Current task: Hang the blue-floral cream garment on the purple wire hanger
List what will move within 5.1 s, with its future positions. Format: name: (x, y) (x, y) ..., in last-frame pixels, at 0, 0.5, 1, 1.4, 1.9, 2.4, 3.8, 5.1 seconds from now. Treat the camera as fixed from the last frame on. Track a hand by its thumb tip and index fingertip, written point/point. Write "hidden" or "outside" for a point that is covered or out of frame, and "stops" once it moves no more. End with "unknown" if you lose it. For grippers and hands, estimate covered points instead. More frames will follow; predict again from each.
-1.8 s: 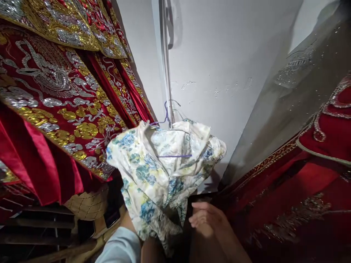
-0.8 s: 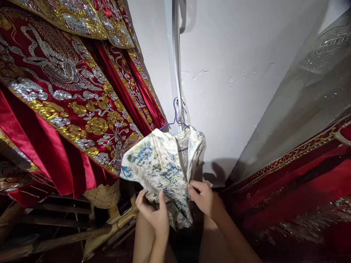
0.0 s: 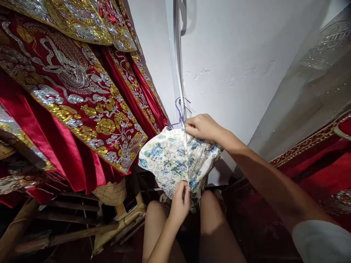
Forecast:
blue-floral cream garment: (177, 159) (184, 165) (188, 158) (197, 165) (195, 214) (181, 190) (191, 171) (188, 169)
left hand: (189, 188)/(190, 193) (185, 133)/(187, 136) (150, 159)/(148, 164) (183, 161)/(185, 165) (188, 171)/(190, 162) (155, 183)/(157, 188) (156, 146)/(158, 150) (164, 127)/(164, 130)
right hand: (189, 129)/(195, 133) (189, 137)/(189, 143) (193, 169)/(196, 177) (197, 182)/(201, 192) (196, 216)/(182, 194) (193, 144)/(189, 145) (218, 134)/(214, 120) unknown

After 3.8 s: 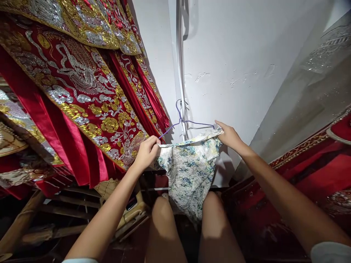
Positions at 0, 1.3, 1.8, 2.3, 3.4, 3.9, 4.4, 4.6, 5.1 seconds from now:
blue-floral cream garment: (190, 169) (187, 167) (183, 166) (185, 164) (161, 205) (161, 181) (177, 169) (177, 165) (175, 167)
purple wire hanger: (184, 127) (179, 124) (178, 124) (178, 123) (137, 157) (183, 144) (186, 126) stops
left hand: (157, 145)/(159, 148) (165, 127)/(165, 130) (155, 128)/(155, 127) (158, 127)/(159, 126) (147, 138)/(155, 149) (197, 146)/(198, 148) (179, 189)/(178, 180) (188, 194)/(188, 185) (189, 197)/(188, 187)

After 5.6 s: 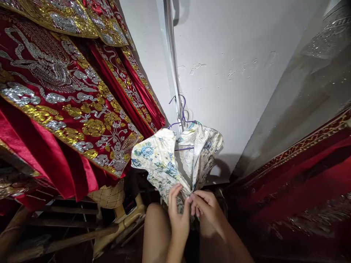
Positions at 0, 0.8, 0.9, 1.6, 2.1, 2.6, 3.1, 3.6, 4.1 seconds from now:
blue-floral cream garment: (173, 162) (185, 169) (185, 172) (183, 180) (194, 207) (182, 191) (183, 180) (181, 174) (186, 181)
left hand: (183, 197)/(180, 190) (178, 151)/(182, 144) (183, 142)/(186, 143) (156, 172)/(160, 176) (198, 186)/(200, 174) (156, 185)/(153, 197) (142, 154)/(145, 158) (140, 140)/(142, 143) (149, 142)/(154, 139)
right hand: (190, 196)/(190, 207) (185, 141)/(186, 151) (187, 141)/(188, 151) (194, 188)/(201, 199) (199, 188)/(194, 195) (193, 149)/(188, 144) (209, 153)/(210, 158) (204, 159)/(208, 163) (209, 158)/(214, 162)

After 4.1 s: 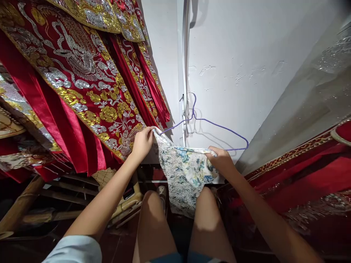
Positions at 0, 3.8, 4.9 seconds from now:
blue-floral cream garment: (184, 172) (169, 162) (185, 159)
left hand: (154, 133)/(159, 131) (159, 186)/(169, 181) (185, 183)/(186, 187)
right hand: (207, 154)/(212, 158) (187, 181)/(186, 181) (187, 145)/(189, 151)

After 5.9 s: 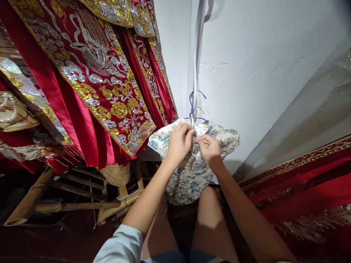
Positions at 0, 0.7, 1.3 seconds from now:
blue-floral cream garment: (193, 161) (198, 153) (201, 183)
left hand: (194, 131)/(196, 134) (162, 149)/(162, 150) (203, 163)/(198, 141)
right hand: (198, 137)/(198, 144) (200, 169)/(200, 176) (196, 158)/(194, 167)

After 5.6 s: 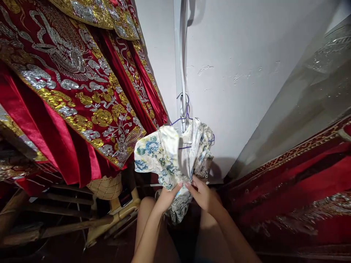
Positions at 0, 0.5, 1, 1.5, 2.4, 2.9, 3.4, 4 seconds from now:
blue-floral cream garment: (173, 161) (172, 157) (182, 159) (179, 165) (193, 155) (197, 150) (196, 189) (203, 199)
left hand: (183, 184)/(180, 175) (183, 187)/(171, 177) (182, 185)/(186, 186) (184, 135)/(187, 130) (178, 155)/(180, 161) (191, 162)/(193, 167) (205, 171)/(208, 168) (185, 194)/(173, 201)

